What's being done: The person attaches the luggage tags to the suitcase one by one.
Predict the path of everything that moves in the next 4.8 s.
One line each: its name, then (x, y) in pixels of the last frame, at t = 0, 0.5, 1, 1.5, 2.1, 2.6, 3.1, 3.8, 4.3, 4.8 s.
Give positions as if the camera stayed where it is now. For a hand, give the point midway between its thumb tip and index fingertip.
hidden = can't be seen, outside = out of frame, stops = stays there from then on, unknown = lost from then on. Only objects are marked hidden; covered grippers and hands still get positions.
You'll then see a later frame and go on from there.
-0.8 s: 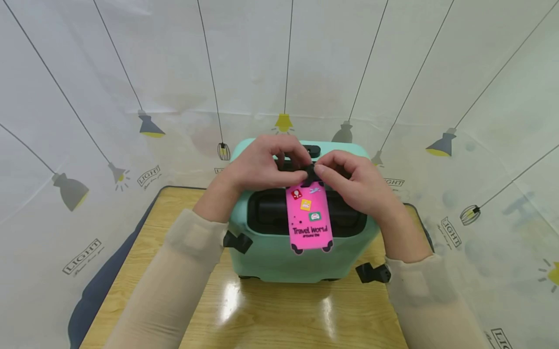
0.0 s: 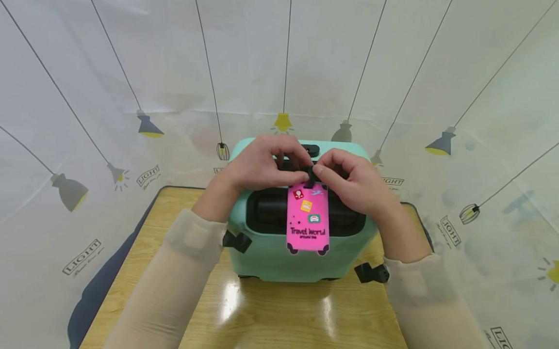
right hand: (315, 173) (315, 174) (314, 179) (315, 179) (318, 175) (317, 179) (325, 177) (317, 191) stops

